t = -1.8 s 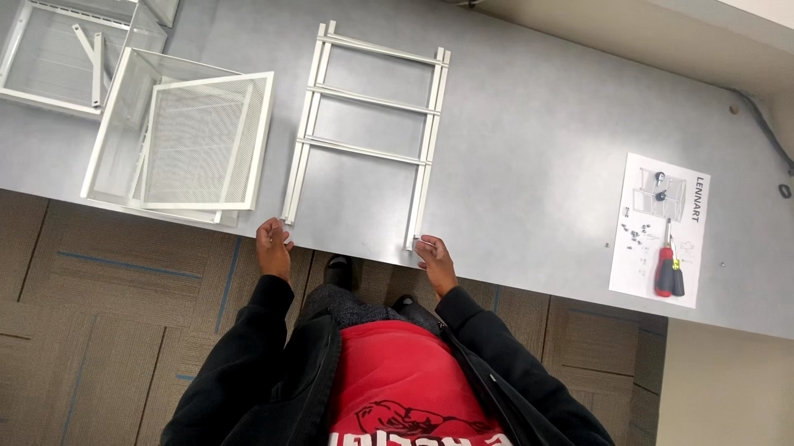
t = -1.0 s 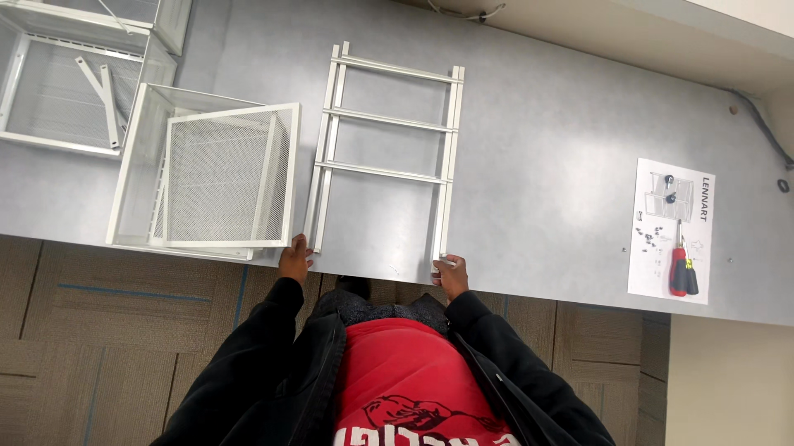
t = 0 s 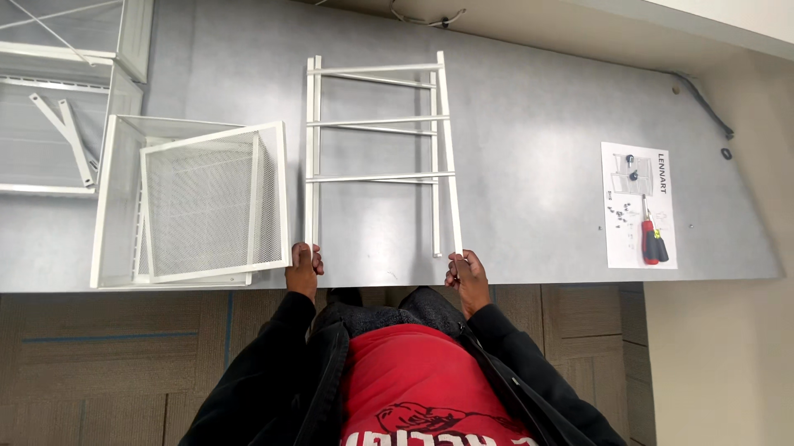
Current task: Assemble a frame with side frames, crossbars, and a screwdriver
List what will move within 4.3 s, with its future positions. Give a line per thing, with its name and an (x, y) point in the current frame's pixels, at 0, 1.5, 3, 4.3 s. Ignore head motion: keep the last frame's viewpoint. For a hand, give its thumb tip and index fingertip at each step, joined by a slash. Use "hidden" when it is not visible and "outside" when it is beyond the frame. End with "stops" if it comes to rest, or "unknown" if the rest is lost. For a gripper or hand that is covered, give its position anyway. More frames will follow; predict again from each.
white ladder-like side frame: (380, 159) (532, 181) (514, 176) (503, 184)
left hand: (305, 244)/(319, 248) (464, 249)/(469, 256) (472, 268)/(452, 243) (317, 349)/(301, 332)
right hand: (457, 254)/(449, 257) (589, 269)/(577, 270) (553, 273)/(558, 257) (404, 297)/(406, 261)

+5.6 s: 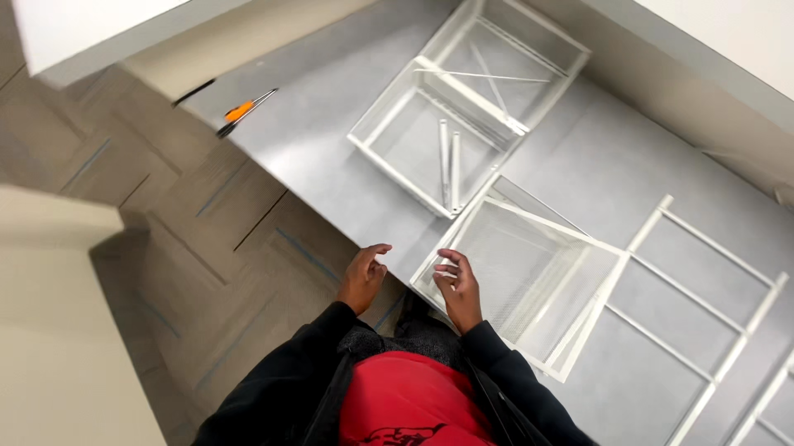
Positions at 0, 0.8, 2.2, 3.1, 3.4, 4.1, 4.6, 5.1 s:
short white crossbar: (444, 164) (447, 161) (449, 168) (428, 275) (512, 372) outside outside outside
short white crossbar: (455, 171) (458, 177) (453, 177) (486, 285) (529, 406) outside outside outside
left hand: (382, 269)/(388, 250) (451, 192)/(467, 192) (458, 176)/(454, 180) (489, 284)/(505, 282) (521, 424)/(529, 411) outside outside outside
right hand: (439, 275)/(446, 254) (455, 326)/(471, 317) (399, 325)/(411, 317) (447, 330)/(475, 332) (487, 401)/(523, 411) outside outside outside

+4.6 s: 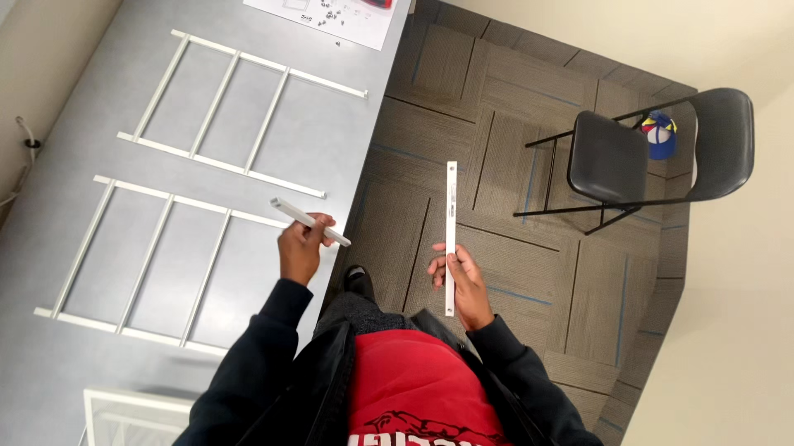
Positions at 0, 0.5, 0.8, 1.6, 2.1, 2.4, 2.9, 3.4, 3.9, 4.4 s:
short white crossbar: (310, 222) (284, 174) (291, 169) (304, 166) (314, 171) (311, 174) (314, 181) (313, 182) (314, 174) (314, 175)
short white crossbar: (450, 238) (421, 158) (414, 119) (402, 53) (406, 22) (390, 12) (373, 30) (367, 32) (371, 39) (365, 55)
left hand: (326, 217)/(332, 223) (297, 171)/(301, 173) (301, 168)/(304, 171) (311, 171)/(312, 173) (323, 176)/(324, 176) (320, 175)/(324, 185) stops
right hand: (451, 254)/(436, 248) (428, 182)/(414, 182) (422, 145)/(407, 151) (411, 85)/(397, 97) (407, 65)/(392, 66) (381, 44)/(375, 45) (371, 56)/(364, 58) (367, 59)/(361, 62) (367, 74)/(367, 73) (362, 82)/(361, 86)

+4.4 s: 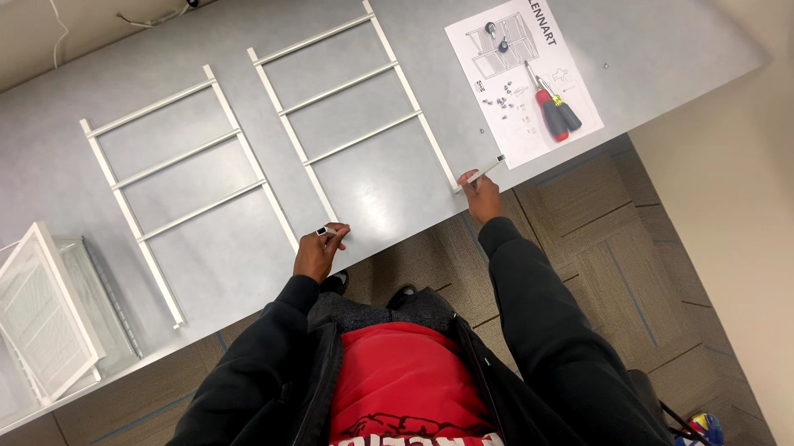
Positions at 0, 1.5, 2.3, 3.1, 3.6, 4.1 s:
short white crossbar: (331, 230) (320, 242) stops
left hand: (347, 231)/(347, 236) (305, 339)/(309, 340) (224, 399)/(239, 397) (188, 325)/(177, 317) (194, 315)/(171, 307) (200, 320)/(184, 314)
right hand: (464, 181)/(461, 183) (400, 318)/(403, 299) (322, 344)/(324, 322) (297, 256)/(298, 236) (296, 262)/(296, 238) (310, 267)/(315, 245)

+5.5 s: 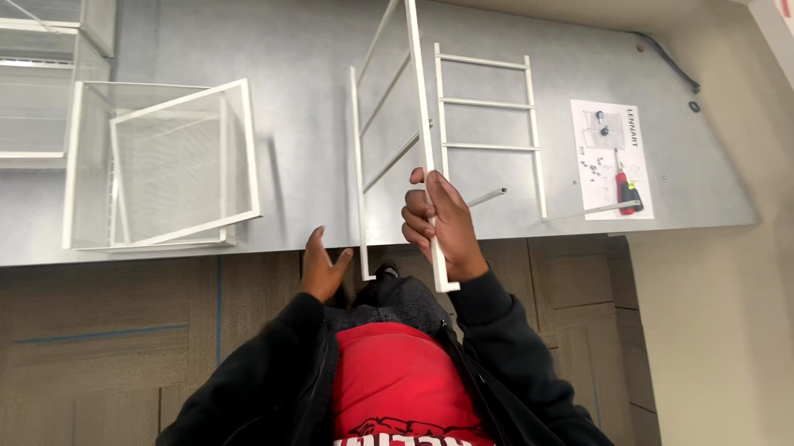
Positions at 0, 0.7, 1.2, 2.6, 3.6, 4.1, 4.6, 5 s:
white ladder-like side frame: (391, 130) (570, 70) (633, 54) (593, 57) (568, 68) (553, 82) stops
left hand: (349, 248)/(328, 224) (419, 170)/(424, 195) (496, 153)/(500, 173) (493, 161)/(495, 177) (505, 166)/(502, 177) (502, 171)/(497, 180) stops
right hand: (429, 174)/(414, 179) (683, 181)/(658, 147) (740, 161)/(730, 132) (692, 143)/(681, 119) (648, 144)/(641, 125) (626, 151)/(617, 136) (622, 152)/(611, 136) (618, 159)/(608, 142)

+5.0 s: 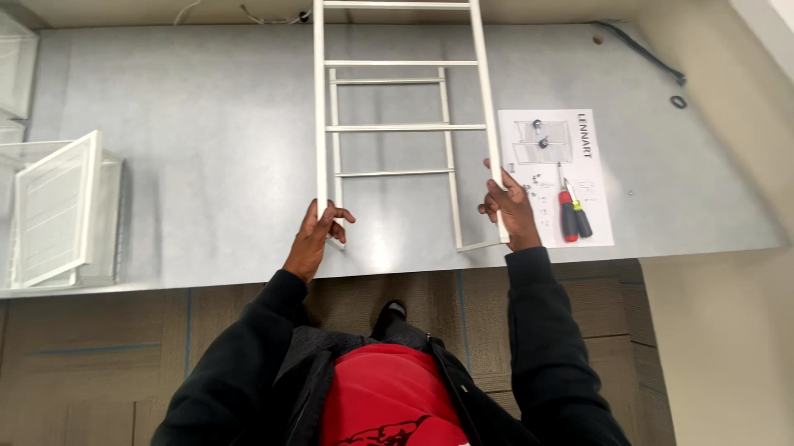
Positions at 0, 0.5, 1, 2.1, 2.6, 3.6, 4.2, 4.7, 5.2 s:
left hand: (327, 208)/(332, 216) (331, 208)/(338, 214) (330, 222)/(338, 212) (234, 308)/(241, 299) (340, 287)/(344, 280) (452, 262)/(454, 259) (505, 271)/(507, 271) (505, 216)/(505, 212) (493, 213)/(490, 212)
right hand: (487, 182)/(485, 161) (486, 180)/(486, 162) (484, 190)/(498, 169) (323, 196)/(316, 182) (327, 238)/(317, 212) (500, 243)/(498, 230) (566, 241)/(571, 230) (567, 236)/(566, 229) (560, 232)/(571, 223)

